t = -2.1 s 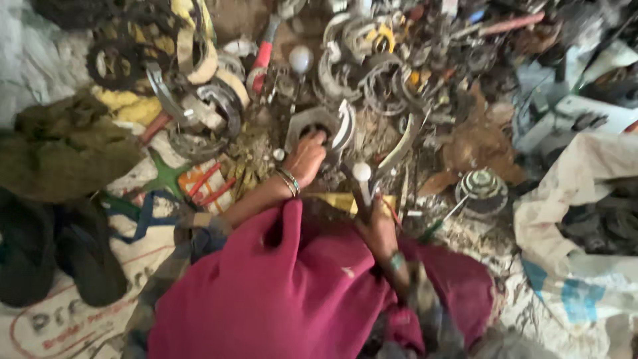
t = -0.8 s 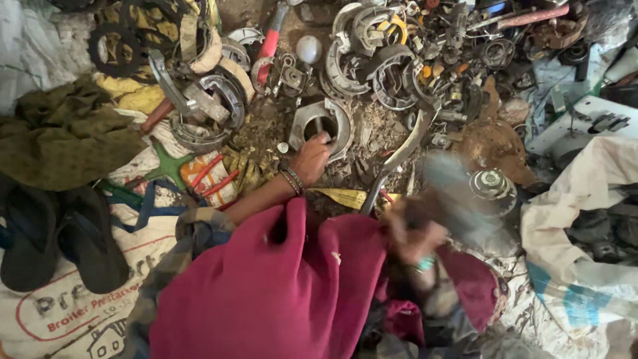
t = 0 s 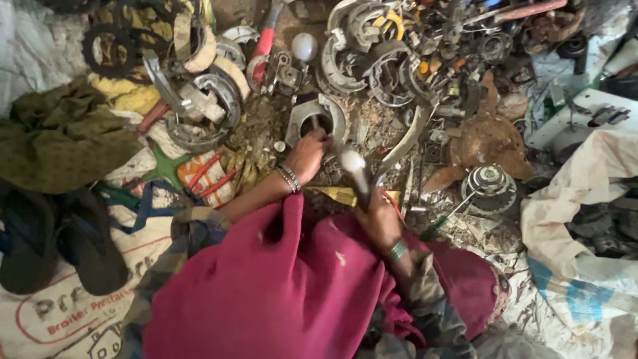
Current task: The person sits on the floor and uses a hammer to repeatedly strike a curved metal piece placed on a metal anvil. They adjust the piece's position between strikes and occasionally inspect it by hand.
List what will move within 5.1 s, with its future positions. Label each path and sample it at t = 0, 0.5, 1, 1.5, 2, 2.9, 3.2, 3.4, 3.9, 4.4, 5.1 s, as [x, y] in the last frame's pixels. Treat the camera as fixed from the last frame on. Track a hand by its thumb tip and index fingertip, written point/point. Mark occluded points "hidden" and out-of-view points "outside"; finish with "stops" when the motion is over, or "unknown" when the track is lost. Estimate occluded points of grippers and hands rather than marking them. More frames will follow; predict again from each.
hammer with wooden handle: [358, 177] [413, 175] [420, 181] [423, 180] [422, 180] [503, 179] [365, 153] [413, 149] [368, 147] [563, 177] [559, 177]
curved metal brake shoe piece: [317, 127] [313, 143] [317, 129] [329, 130] [310, 131] [314, 132] [312, 123] stops
left hand: [323, 151]/[327, 148] [322, 156]/[327, 140] [330, 124]/[317, 124] [329, 148]/[330, 120] [310, 156]/[318, 136] [317, 159]/[319, 152] [317, 156]/[319, 153] [316, 158]/[317, 155] [319, 153]/[321, 151] stops
right hand: [357, 207]/[372, 192] [394, 195]/[399, 193] [403, 192]/[399, 198] [406, 192]/[401, 198] [404, 190]/[399, 197] [426, 195]/[461, 183] [362, 183]/[385, 165] [394, 186]/[415, 168] [358, 166]/[380, 146] [419, 171]/[439, 154] [444, 175]/[467, 161]

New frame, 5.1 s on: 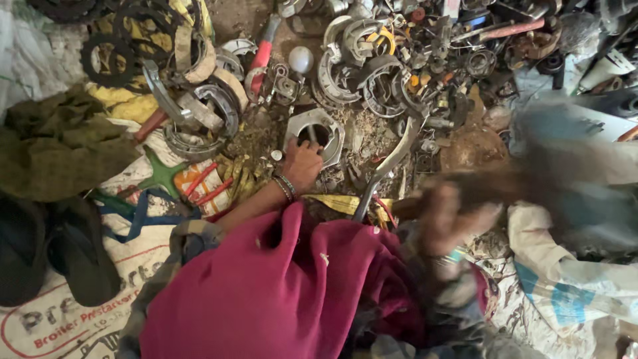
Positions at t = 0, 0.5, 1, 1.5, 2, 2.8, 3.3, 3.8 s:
hammer with wooden handle: [538, 184] [447, 158] [372, 176] [474, 184] [476, 168] [539, 182] [383, 168] [368, 179]
left hand: [312, 167]/[314, 162] [318, 162]/[316, 157] [310, 159]/[312, 155] [320, 174]/[317, 165] [321, 177]/[319, 165] [320, 170]/[322, 160] [314, 178]/[320, 163] [322, 171]/[323, 161]
right hand: [436, 184]/[456, 171] [421, 189]/[426, 181] [362, 188]/[376, 183] [418, 201]/[430, 186] [447, 202]/[446, 182] [480, 217]/[494, 187] [378, 192]/[382, 194] [354, 196]/[368, 192]

